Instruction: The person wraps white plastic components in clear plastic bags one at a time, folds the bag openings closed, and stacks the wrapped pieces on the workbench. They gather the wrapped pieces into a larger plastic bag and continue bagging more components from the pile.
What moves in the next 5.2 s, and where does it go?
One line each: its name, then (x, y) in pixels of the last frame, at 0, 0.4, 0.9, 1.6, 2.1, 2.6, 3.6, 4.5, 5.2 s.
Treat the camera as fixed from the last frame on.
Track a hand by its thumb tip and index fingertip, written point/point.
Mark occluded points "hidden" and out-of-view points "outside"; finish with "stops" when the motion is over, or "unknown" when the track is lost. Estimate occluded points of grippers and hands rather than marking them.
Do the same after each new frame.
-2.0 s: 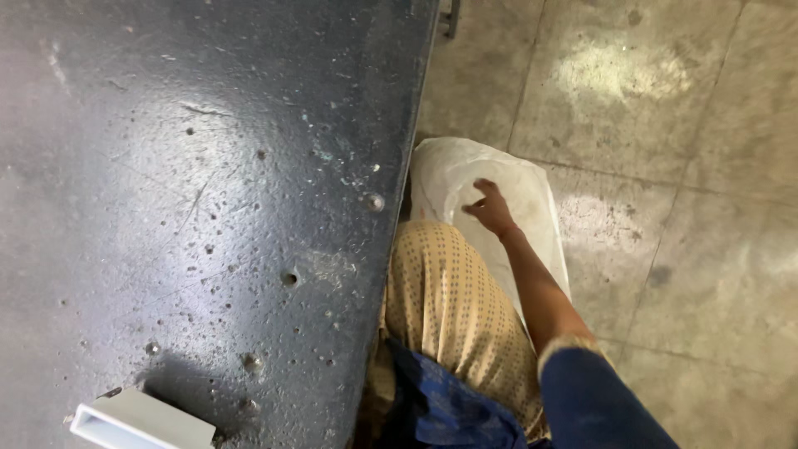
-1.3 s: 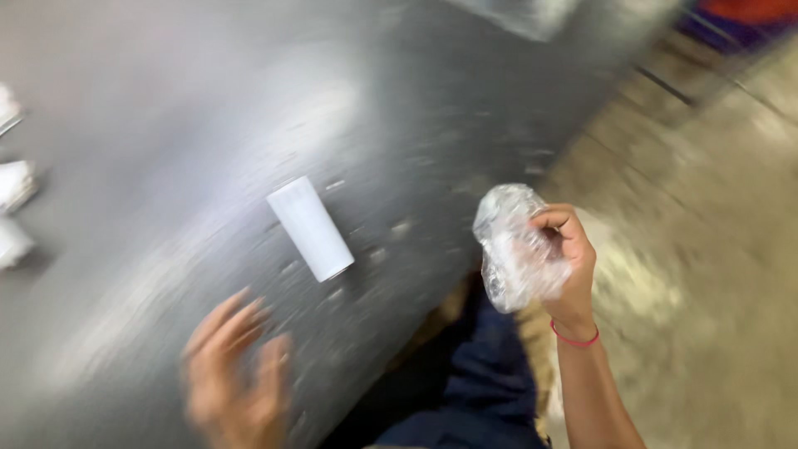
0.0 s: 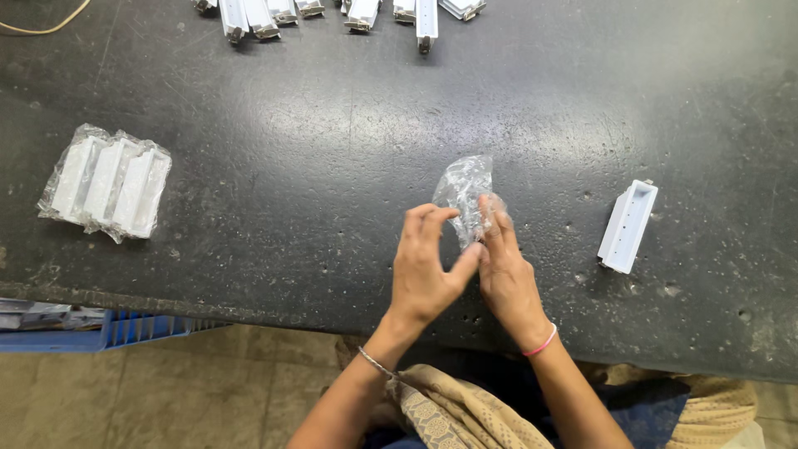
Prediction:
clear plastic bag: (468, 197) (501, 218) (507, 239) (455, 227) (450, 219) (457, 223) (484, 243) (489, 253) (487, 279)
white plastic component: (627, 226) (627, 226) (627, 226) (627, 226) (627, 226) (520, 289) (492, 233) (450, 237) (460, 295)
left hand: (464, 248)/(453, 216) (500, 274)/(513, 254) (520, 316)/(533, 311) (404, 196)/(395, 201) (480, 266)/(466, 232) (478, 254)/(481, 224) (478, 295)/(475, 272) (501, 289)/(507, 233) (487, 275)/(482, 257)
right hand: (487, 253)/(486, 205) (497, 230)/(496, 192) (454, 232)/(509, 177) (458, 276)/(480, 217) (591, 248)/(621, 224) (544, 298)/(526, 286) (486, 277)/(496, 272) (511, 309)/(482, 293) (586, 270)/(581, 254)

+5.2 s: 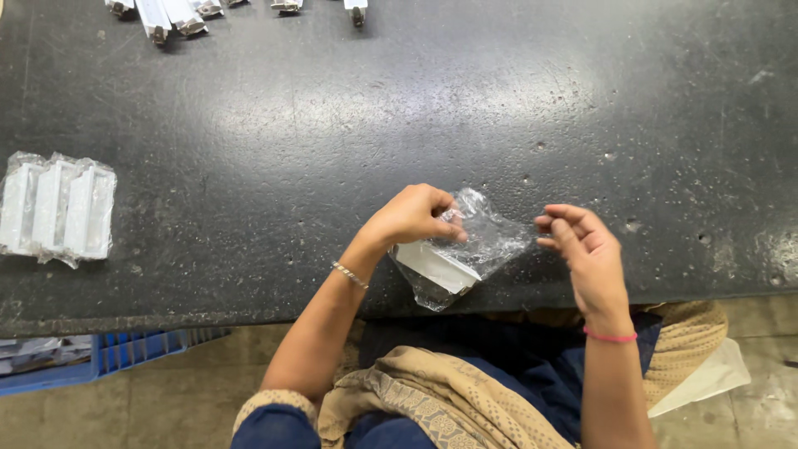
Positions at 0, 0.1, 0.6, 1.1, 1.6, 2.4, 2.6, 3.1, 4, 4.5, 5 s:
clear plastic bag: (461, 247) (458, 242) (462, 234) (471, 222) (466, 232) (480, 242) (489, 247) (489, 235) (498, 223) (497, 229) (504, 222)
white plastic component: (436, 267) (443, 260) (452, 248) (459, 233) (464, 239) (473, 245) (482, 247) (482, 239) (492, 225) (490, 232) (496, 231)
left hand: (461, 244)/(455, 227) (464, 238)/(460, 221) (405, 208)/(397, 165) (451, 217)/(433, 214) (438, 221)/(448, 217) (442, 272)/(446, 229) (478, 253)/(477, 241) (473, 256)/(478, 241) (483, 228)/(477, 209) (483, 234)/(475, 210) (476, 238)/(497, 214)
right hand: (554, 223)/(548, 208) (534, 240)/(528, 212) (498, 234)/(492, 230) (511, 225)/(515, 221) (513, 241)/(498, 229) (537, 211)/(527, 205) (528, 212)/(524, 204) (523, 213)/(520, 206) (526, 219)/(528, 206) (507, 231)/(496, 212) (505, 220)/(501, 206)

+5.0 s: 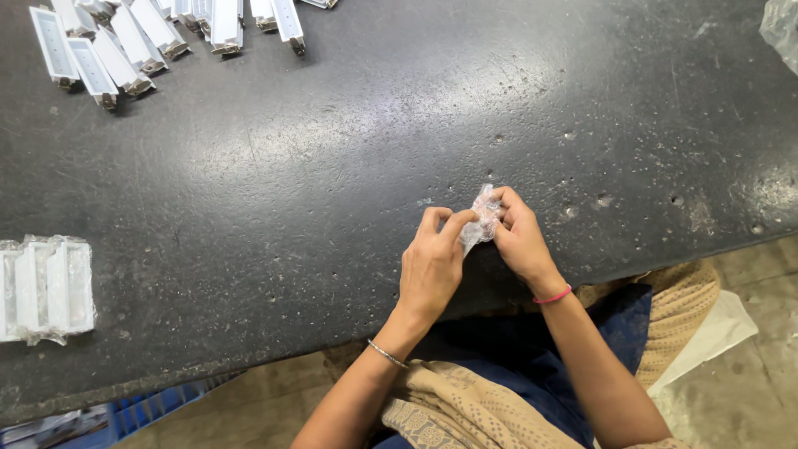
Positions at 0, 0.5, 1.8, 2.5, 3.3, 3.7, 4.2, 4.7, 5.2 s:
clear plastic bag: (481, 220) (480, 226) (473, 236) (472, 235) (473, 241) (471, 238) (469, 243) (482, 225) (115, 305)
white plastic component: (475, 229) (475, 231) (469, 238) (469, 239) (469, 243) (469, 241) (466, 245) (482, 225) (115, 305)
left hand: (457, 240)/(471, 213) (461, 244)/(474, 216) (463, 245)/(467, 216) (465, 249)/(475, 219) (466, 247)/(465, 226) (475, 250)/(468, 240) (469, 245)/(462, 221) (481, 220)/(475, 198) (156, 230)/(150, 219)
right hand: (485, 215)/(479, 202) (491, 205)/(478, 210) (501, 235)/(478, 214) (483, 221)/(474, 213) (484, 227)/(475, 217) (483, 226)/(477, 217) (490, 230)/(483, 223) (504, 204)/(503, 193) (491, 227)/(479, 212)

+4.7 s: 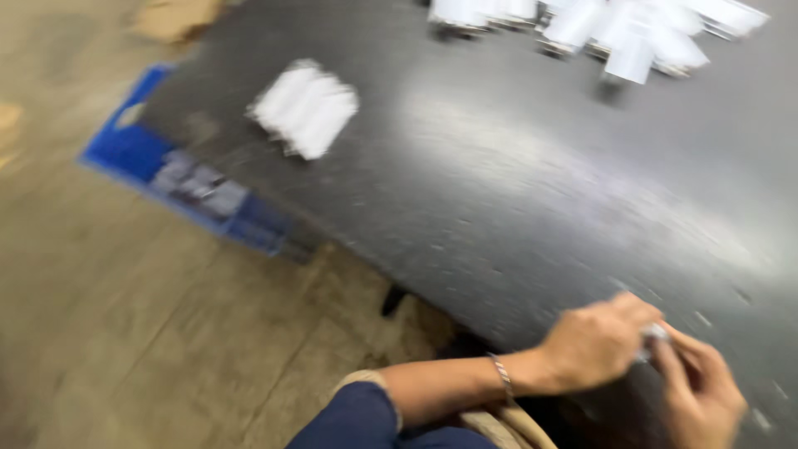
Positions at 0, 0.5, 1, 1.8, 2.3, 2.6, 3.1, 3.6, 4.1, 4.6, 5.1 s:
clear plastic bag: (650, 339) (340, 152) (338, 111) (330, 119) stops
white plastic component: (650, 339) (340, 152) (338, 111) (330, 119) stops
white plastic component: (571, 25) (571, 25) (571, 25) (571, 25) (570, 29) (578, 31) (577, 28) (562, 60) (763, 258) (750, 260) (750, 260)
white plastic component: (630, 52) (630, 52) (630, 52) (630, 52) (627, 61) (637, 72) (631, 113) (643, 189) (794, 288) (785, 265) (786, 282)
white plastic component: (676, 50) (676, 50) (676, 50) (676, 50) (676, 50) (676, 50) (676, 50) (676, 50) (676, 50) (676, 50) (639, 55)
left hand: (638, 332)/(651, 312) (375, 123)/(380, 113) (338, 107)/(340, 93) (556, 82)/(529, 53) (569, 73)/(551, 61) (580, 75)/(567, 60) (580, 72)/(572, 57) (556, 103)/(545, 96) (707, 313)/(720, 299) (673, 215)/(669, 186) (600, 142)/(595, 126)
right hand: (660, 339)/(665, 328) (616, 343)/(615, 322) (586, 357)/(578, 334) (612, 189)/(613, 175) (614, 92)/(635, 85) (646, 83)/(653, 90) (641, 129)/(655, 135) (642, 225)/(655, 227) (758, 309)/(774, 326) (757, 224)/(763, 229) (627, 60)/(640, 55)

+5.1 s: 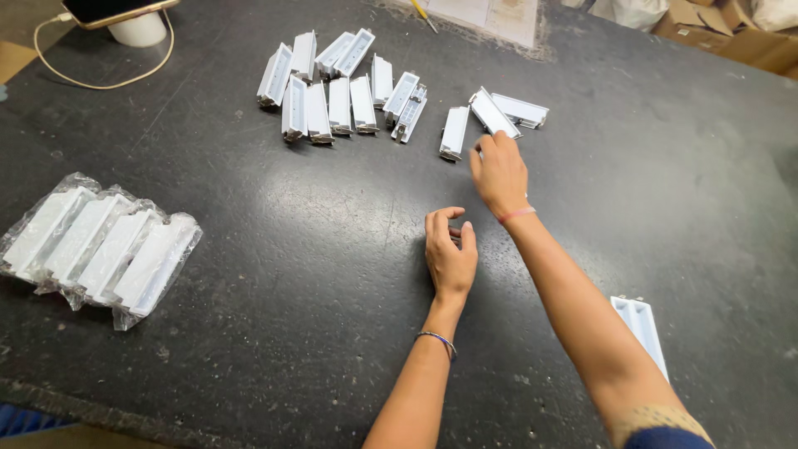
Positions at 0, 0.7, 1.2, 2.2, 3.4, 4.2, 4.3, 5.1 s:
white plastic component: (481, 152) (499, 163) (493, 155) (671, 328) (690, 347) stops
white plastic component: (454, 132) (474, 173) (471, 165) (651, 327) (668, 339) stops
white plastic component: (494, 115) (494, 115) (494, 115) (494, 115) (499, 165) (507, 250) (507, 249) (514, 234)
white plastic component: (520, 111) (520, 111) (520, 111) (520, 111) (520, 111) (519, 106) (527, 111) (538, 242)
left hand: (468, 224)/(460, 210) (449, 219)/(443, 209) (443, 220)/(436, 207) (426, 214)/(422, 205) (470, 218)/(449, 203) (515, 247)/(499, 222) (513, 245)/(498, 219) (513, 255)/(517, 222)
right hand: (469, 150)/(478, 145) (483, 198)/(498, 197) (468, 186)/(481, 168) (645, 342)/(657, 344) (504, 183)/(512, 170) (516, 115)/(529, 81) (523, 127)/(539, 92) (526, 256)/(542, 254)

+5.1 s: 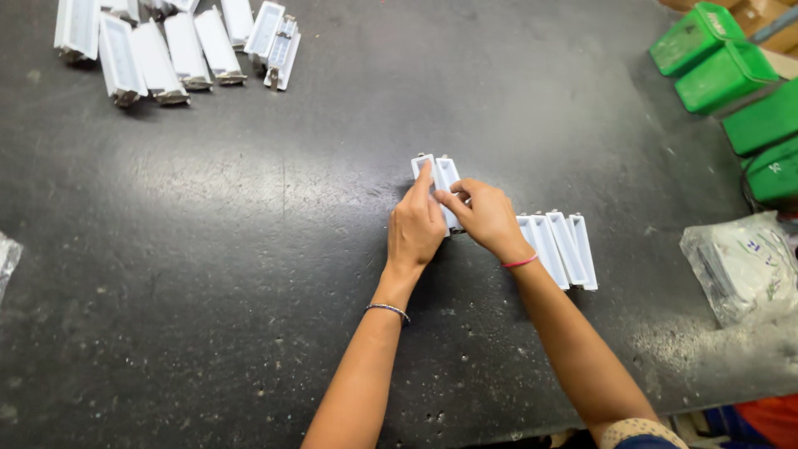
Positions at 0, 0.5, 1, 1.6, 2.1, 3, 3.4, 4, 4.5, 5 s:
white plastic component: (424, 177) (423, 186) (595, 206) (606, 252) (613, 252) stops
white plastic component: (448, 181) (445, 180) (620, 203) (621, 252) (627, 256) stops
white plastic component: (264, 31) (264, 31) (264, 31) (264, 31) (264, 31) (422, 218) (437, 245) (472, 241) (485, 240) (449, 245)
white plastic component: (283, 55) (283, 55) (283, 55) (283, 55) (283, 55) (428, 230) (469, 245) (465, 246) (476, 240) (472, 235)
left hand: (428, 198)/(425, 164) (389, 184)/(380, 149) (367, 178)/(355, 151) (369, 186)/(362, 160) (322, 88)/(310, 52) (408, 244)/(387, 211) (424, 269)/(400, 245) (448, 280)/(443, 259) (466, 284)/(446, 267) (421, 274)/(407, 271)
right hand: (440, 196)/(454, 191) (438, 197)/(447, 187) (612, 219)/(621, 212) (618, 247)/(621, 244) (449, 270)/(444, 265) (424, 263)/(413, 257) (456, 274)/(460, 269) (510, 289)/(512, 279) (564, 359)/(561, 349) (461, 271)/(486, 251)

